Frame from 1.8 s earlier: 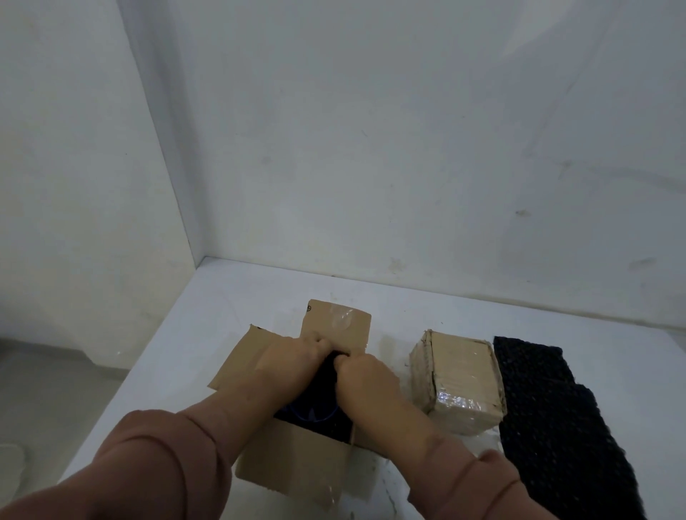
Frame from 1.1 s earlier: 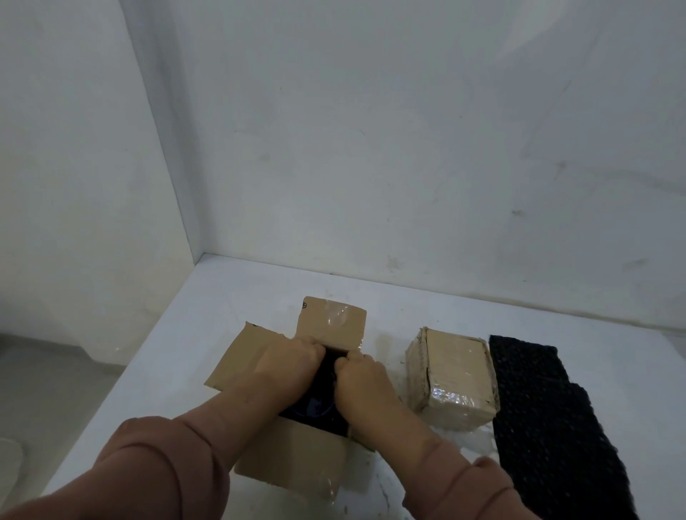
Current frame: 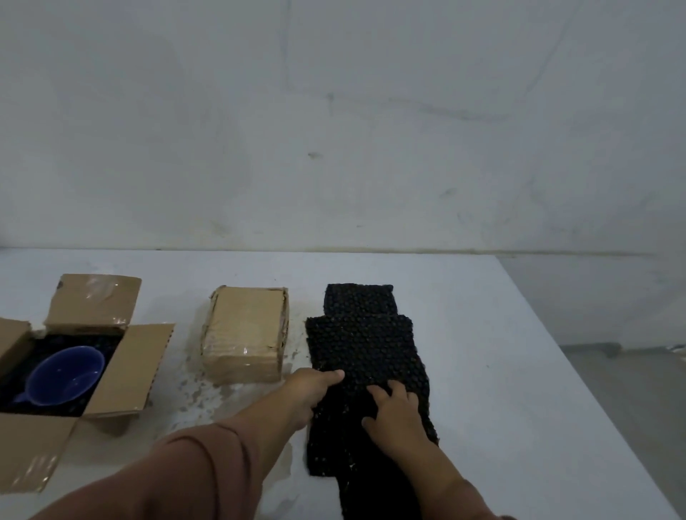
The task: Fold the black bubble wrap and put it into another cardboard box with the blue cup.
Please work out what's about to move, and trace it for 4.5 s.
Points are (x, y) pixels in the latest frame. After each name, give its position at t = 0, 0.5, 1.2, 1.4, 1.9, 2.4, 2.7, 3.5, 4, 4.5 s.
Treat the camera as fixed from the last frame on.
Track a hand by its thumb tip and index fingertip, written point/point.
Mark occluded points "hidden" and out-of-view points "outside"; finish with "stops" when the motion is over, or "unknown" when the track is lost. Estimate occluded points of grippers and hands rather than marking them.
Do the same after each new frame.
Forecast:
black bubble wrap sheet: (364, 381) (369, 370) (250, 300) (184, 296) (8, 307) (2, 321) (3, 345) (43, 371) (61, 374) (37, 378)
left hand: (345, 373)/(331, 383) (351, 360)/(350, 346) (182, 286)/(164, 238) (102, 285)/(110, 258) (7, 284)/(24, 282) outside outside (1, 381)/(43, 334) (14, 389)/(52, 348) (229, 355)/(237, 356)
right hand: (363, 413)/(368, 378) (382, 394)/(381, 374) (311, 288)/(307, 247) (258, 251)/(241, 226) (10, 205)/(25, 183) (72, 297)/(37, 290) (49, 286)/(30, 301) (66, 386)/(91, 344) (97, 372)/(97, 329) (319, 318)/(315, 309)

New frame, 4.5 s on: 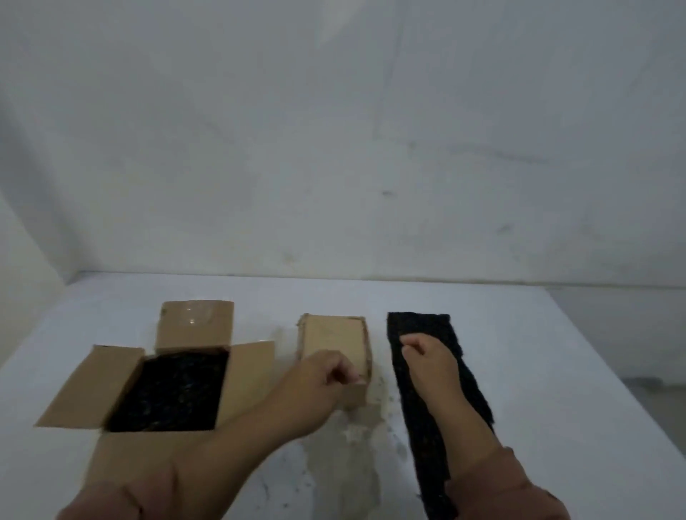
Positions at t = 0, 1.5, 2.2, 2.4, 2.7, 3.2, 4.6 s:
long black bubble wrap sheet: (429, 418) (448, 309) (217, 274) (177, 295) (128, 354) (158, 390) (154, 395)
left hand: (340, 383)/(355, 384) (377, 272)/(382, 252) (205, 277)/(215, 255) (161, 303)/(176, 270) (97, 307)/(121, 314) (119, 386)/(154, 349) (130, 398)/(162, 367)
right hand: (406, 348)/(399, 339) (462, 271)/(464, 256) (277, 254)/(276, 240) (248, 299)/(239, 278) (244, 317)/(211, 324) (236, 355)/(213, 342) (210, 394)/(203, 367)

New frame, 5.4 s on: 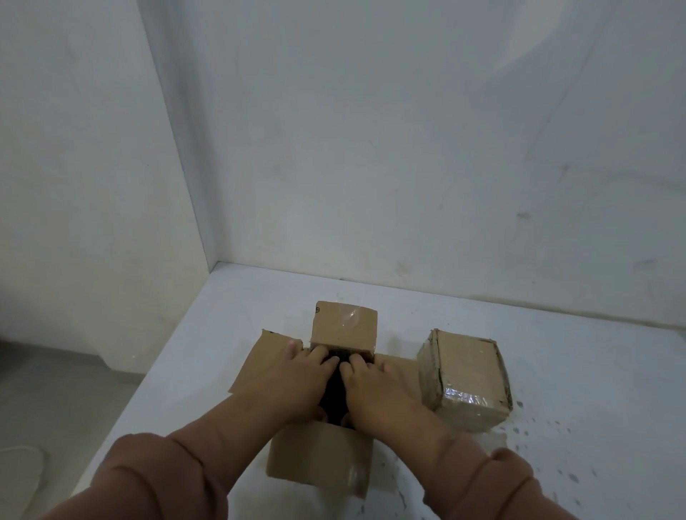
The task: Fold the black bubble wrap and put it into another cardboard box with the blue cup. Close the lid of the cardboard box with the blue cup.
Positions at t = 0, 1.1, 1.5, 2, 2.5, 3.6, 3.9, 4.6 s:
cardboard box with flaps: (330, 413) (328, 406) (340, 410) (343, 404) (346, 395) stops
left hand: (330, 406)/(340, 348) (253, 379)/(246, 358) (301, 371)/(301, 345) (299, 430)/(316, 379) (315, 383)/(305, 347) (308, 384)/(322, 352) (339, 371)/(321, 354) (340, 382)/(320, 352)
right hand: (341, 406)/(340, 363) (394, 406)/(399, 367) (373, 384)/(377, 352) (387, 433)/(367, 417) (373, 411)/(376, 370) (358, 370)/(349, 360) (335, 374)/(352, 363) (347, 383)/(357, 358)

